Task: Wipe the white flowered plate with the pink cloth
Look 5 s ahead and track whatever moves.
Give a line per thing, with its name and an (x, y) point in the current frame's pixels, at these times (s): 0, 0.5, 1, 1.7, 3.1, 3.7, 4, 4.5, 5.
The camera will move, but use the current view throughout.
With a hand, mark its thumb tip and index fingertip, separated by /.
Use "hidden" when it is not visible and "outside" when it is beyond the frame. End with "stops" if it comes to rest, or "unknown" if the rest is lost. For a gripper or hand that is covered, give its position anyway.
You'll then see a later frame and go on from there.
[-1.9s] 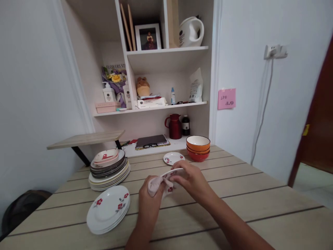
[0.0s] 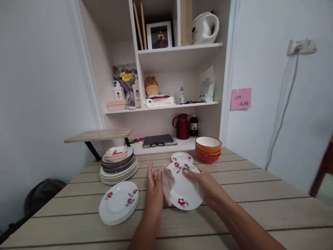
white plate with red flowers: (184, 185) (183, 185) (181, 184) (186, 177) (178, 182) (179, 178) (180, 179) (178, 186) (181, 174)
pink cloth: (166, 183) (168, 183) (163, 192) (156, 177) (167, 178) (170, 182) (171, 183) (170, 178) (171, 183)
left hand: (158, 170)/(153, 164) (157, 172)/(157, 166) (156, 172)/(162, 179) (149, 169)/(149, 165) (172, 174)/(167, 167) (169, 185)/(172, 175) (171, 186)/(174, 176) (174, 178)/(170, 172) (176, 179)/(173, 171)
right hand: (183, 170)/(181, 167) (183, 170)/(182, 167) (182, 170)/(182, 164) (187, 166)/(187, 164) (182, 170)/(181, 164) (184, 177)/(175, 173) (185, 178)/(178, 177) (180, 174)/(181, 177) (187, 164)/(185, 160)

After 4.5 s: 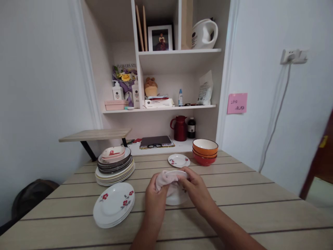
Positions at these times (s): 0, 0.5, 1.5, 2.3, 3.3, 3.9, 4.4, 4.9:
white plate with red flowers: (175, 188) (178, 176) (177, 186) (175, 180) (173, 176) (175, 178) (175, 177) (176, 186)
left hand: (171, 180)/(167, 173) (173, 181)/(170, 173) (175, 185)/(169, 176) (169, 181)/(167, 175) (165, 178)/(162, 173) (168, 177)/(164, 173) (168, 181)/(166, 178) (169, 184)/(168, 182)
right hand: (177, 176)/(178, 179) (185, 166)/(182, 162) (180, 178)/(176, 178) (181, 175)/(180, 168) (179, 175)/(179, 165) (181, 171)/(177, 166) (182, 174)/(180, 164) (184, 179)/(176, 175)

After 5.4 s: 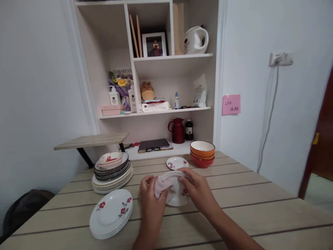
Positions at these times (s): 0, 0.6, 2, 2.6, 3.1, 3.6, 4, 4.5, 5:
white plate with red flowers: (175, 188) (174, 188) (172, 188) (173, 180) (175, 184) (170, 182) (171, 178) (172, 184) (169, 184)
left hand: (165, 187)/(159, 178) (165, 188)/(166, 181) (168, 183)/(163, 179) (165, 187)/(163, 181) (162, 191)/(167, 183) (161, 180)/(158, 177) (165, 182)/(163, 180) (165, 189)/(166, 183) (164, 182)/(160, 175)
right hand: (180, 178)/(175, 174) (181, 179)/(175, 176) (178, 177)/(177, 176) (179, 179)/(176, 172) (178, 182)/(174, 184) (174, 180)/(171, 177) (175, 178)/(173, 172) (181, 180)/(172, 181) (176, 177)/(174, 177)

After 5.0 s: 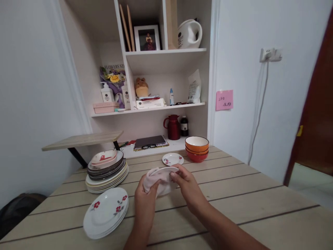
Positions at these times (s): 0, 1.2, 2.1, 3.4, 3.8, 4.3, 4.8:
pink cloth: (156, 181) (162, 185) (159, 186) (157, 183) (158, 185) (157, 185) (155, 182)
left hand: (159, 179)/(155, 172) (158, 188)/(163, 182) (163, 180)/(161, 176) (161, 179)/(160, 177) (159, 185)/(161, 181) (160, 185)/(159, 180) (159, 179)/(155, 173)
right hand: (171, 173)/(169, 173) (176, 177)/(169, 177) (171, 172)/(169, 167) (172, 170)/(170, 163) (178, 177)/(166, 175) (172, 177)/(166, 179) (172, 174)/(169, 175)

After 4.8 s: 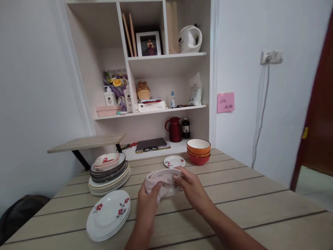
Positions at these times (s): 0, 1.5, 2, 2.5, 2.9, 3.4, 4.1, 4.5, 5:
white plate with red flowers: (165, 182) (164, 180) (167, 174) (171, 181) (167, 181) (167, 178) (168, 181) (166, 180) (169, 180)
left hand: (160, 181)/(157, 176) (159, 181)/(154, 177) (162, 182)/(159, 181) (159, 189)/(161, 183) (162, 185)/(159, 180) (162, 181)/(160, 180) (161, 188)/(162, 185) (162, 182)/(159, 178) (163, 185)/(160, 180)
right hand: (173, 176)/(171, 177) (171, 177)/(169, 175) (173, 175)/(171, 167) (181, 178)/(169, 173) (172, 180)/(172, 182) (171, 175)/(169, 168) (176, 180)/(168, 181) (173, 176)/(170, 173) (172, 179)/(172, 166)

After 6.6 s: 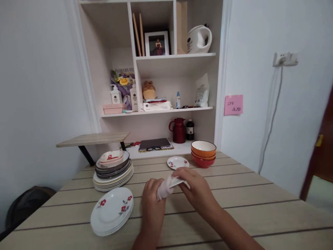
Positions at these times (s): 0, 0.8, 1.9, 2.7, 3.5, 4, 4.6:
right hand: (181, 181)/(173, 179) (175, 178)/(175, 168) (176, 177)/(176, 175) (180, 178)/(177, 170) (175, 183)/(173, 188) (175, 177)/(172, 173) (182, 181)/(174, 174)

